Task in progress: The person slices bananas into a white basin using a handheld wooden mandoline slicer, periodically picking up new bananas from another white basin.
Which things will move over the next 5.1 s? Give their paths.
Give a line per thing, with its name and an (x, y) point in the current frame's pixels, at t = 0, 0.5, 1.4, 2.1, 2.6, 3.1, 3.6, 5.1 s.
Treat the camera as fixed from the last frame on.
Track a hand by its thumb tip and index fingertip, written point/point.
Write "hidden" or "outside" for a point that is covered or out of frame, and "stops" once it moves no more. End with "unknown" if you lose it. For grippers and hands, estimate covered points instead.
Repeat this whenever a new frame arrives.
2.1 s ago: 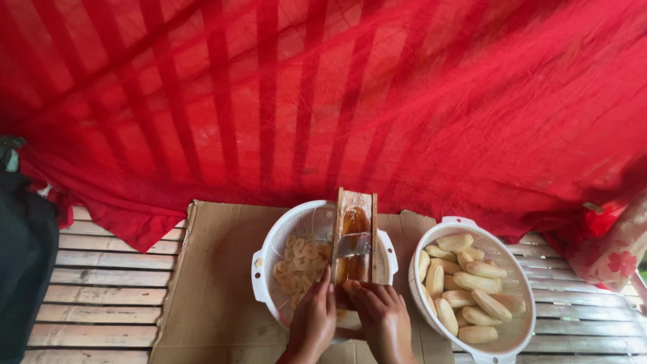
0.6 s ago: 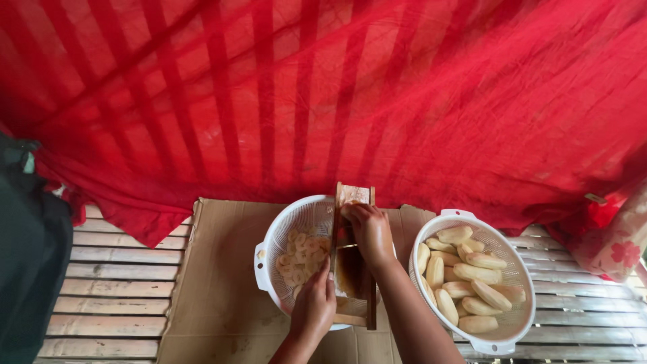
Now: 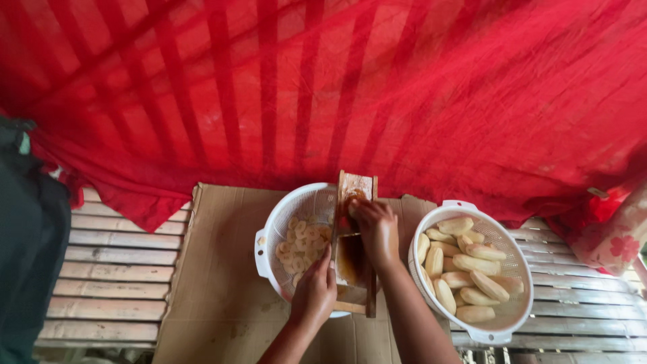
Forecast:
short peeled banana piece: (354, 202) (347, 256) (356, 214) (350, 226) (356, 223) (358, 220) (357, 218) (348, 244)
left hand: (332, 266)/(327, 245) (334, 267)/(328, 242) (332, 267)/(326, 245) (333, 267)/(328, 245) (335, 265)/(329, 245) (354, 288)/(340, 259) (354, 304)/(346, 289) (338, 271)/(330, 241)
right hand: (359, 218)/(353, 206) (353, 253)/(349, 240) (358, 219)/(357, 204) (352, 238)/(355, 226) (355, 229)/(357, 215) (361, 226)/(360, 213) (358, 225)/(359, 211) (350, 255)/(351, 240)

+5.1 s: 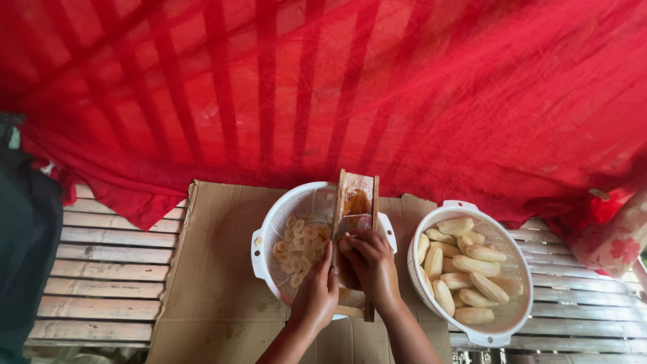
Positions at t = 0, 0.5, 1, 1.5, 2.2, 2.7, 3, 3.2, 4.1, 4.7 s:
short peeled banana piece: (345, 245) (357, 215) (363, 245) (361, 243) (354, 227) (345, 250) (350, 241) (350, 229) (358, 220) (347, 246)
left hand: (335, 271)/(326, 241) (336, 270)/(327, 241) (344, 256)/(336, 229) (353, 229)/(344, 226) (338, 262)/(327, 239) (337, 265)/(327, 243) (337, 268)/(328, 245) (335, 267)/(325, 244) (358, 234)/(352, 226) (338, 260)/(325, 234)
right hand: (347, 256)/(348, 241) (357, 222)/(361, 209) (365, 251)/(367, 236) (362, 249)/(364, 233) (350, 234)/(357, 222) (347, 257)/(347, 239) (347, 247)/(351, 234) (349, 234)/(353, 220) (360, 222)/(361, 210) (348, 247)/(351, 232)

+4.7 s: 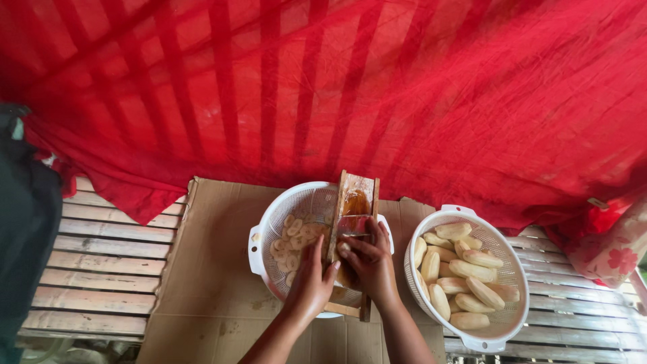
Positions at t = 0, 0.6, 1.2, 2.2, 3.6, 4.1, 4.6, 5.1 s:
short peeled banana piece: (344, 248) (349, 223) (348, 231) (344, 242) (350, 222) (346, 230) (346, 242) hidden
right hand: (345, 249)/(348, 234) (350, 226)/(354, 214) (347, 235)/(351, 222) (347, 241)/(350, 229) (350, 226)/(351, 217) (346, 232)/(347, 221) (347, 246)/(348, 237) (343, 239)/(346, 230)

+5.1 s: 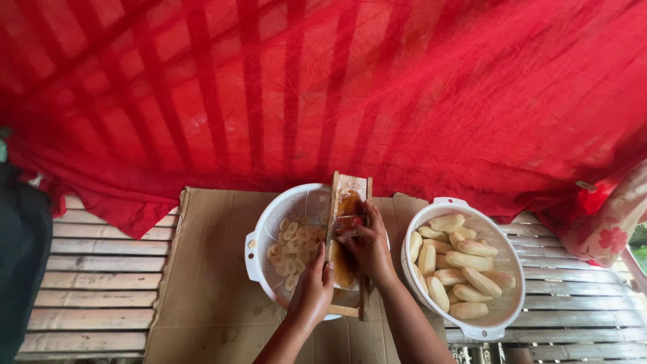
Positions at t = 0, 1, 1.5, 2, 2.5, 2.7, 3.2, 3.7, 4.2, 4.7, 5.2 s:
whole peeled banana: (427, 260) (427, 260) (427, 260) (427, 259) (398, 234) (367, 246) (350, 257) (355, 251) (338, 200) (341, 221) (346, 239)
right hand: (340, 240)/(342, 230) (358, 174)/(362, 170) (440, 218)/(441, 225) (426, 253)/(435, 240) (399, 232)/(405, 209) (367, 249)/(367, 227) (360, 255)/(369, 229) (355, 257)/(368, 235) (339, 209)/(349, 185) (340, 228)/(351, 206) (361, 236)/(355, 227)

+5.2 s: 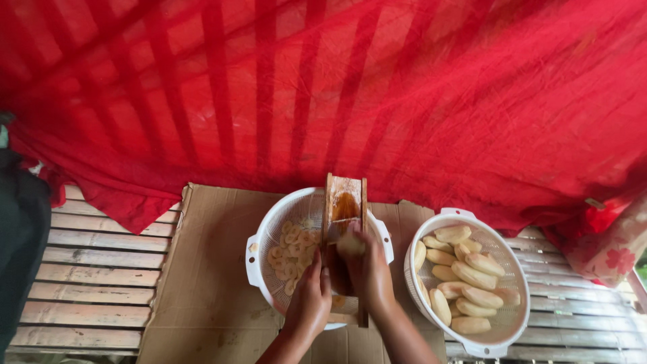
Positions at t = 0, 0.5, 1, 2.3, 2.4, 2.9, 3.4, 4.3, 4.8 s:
wooden mandoline slicer: (345, 246) (347, 247) (328, 243) (342, 245) (340, 244) (339, 243) (340, 240) (340, 247) (340, 246)
whole peeled banana: (350, 244) (356, 278) (341, 259) (344, 241) (349, 210) (348, 221) (348, 229) (348, 248) (344, 232)
left hand: (327, 270)/(316, 246) (330, 280)/(318, 258) (317, 272)/(303, 249) (326, 279)/(313, 243) stops
right hand: (364, 239)/(358, 230) (348, 287)/(371, 265) (334, 270)/(355, 245) (342, 251)/(353, 226) (351, 226)/(359, 201) (346, 228)/(358, 205) (349, 240)/(360, 218) (342, 259)/(358, 234) (338, 240)/(352, 219)

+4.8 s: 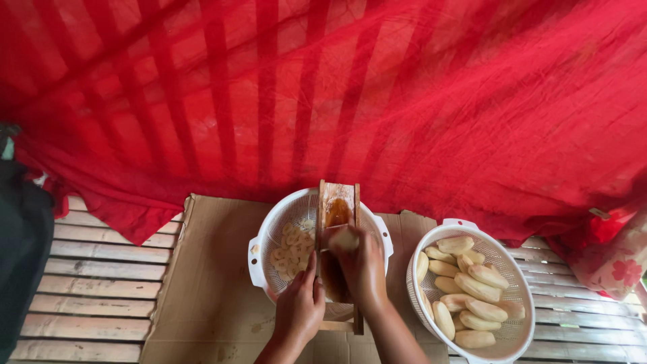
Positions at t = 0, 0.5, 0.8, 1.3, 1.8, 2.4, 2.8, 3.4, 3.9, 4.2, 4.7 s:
whole peeled banana: (343, 240) (347, 218) (348, 248) (346, 267) (344, 269) (342, 264) (341, 242) (344, 261) (339, 239) (337, 225) (339, 254)
right hand: (337, 247)/(351, 226) (343, 226)/(355, 204) (349, 254)/(357, 234) (337, 273)/(355, 251) (337, 271)/(353, 250) (334, 272)/(350, 251) (338, 250)/(350, 226) (340, 268)/(353, 246) (337, 247)/(350, 224) (336, 233)/(346, 214) (339, 261)/(350, 236)

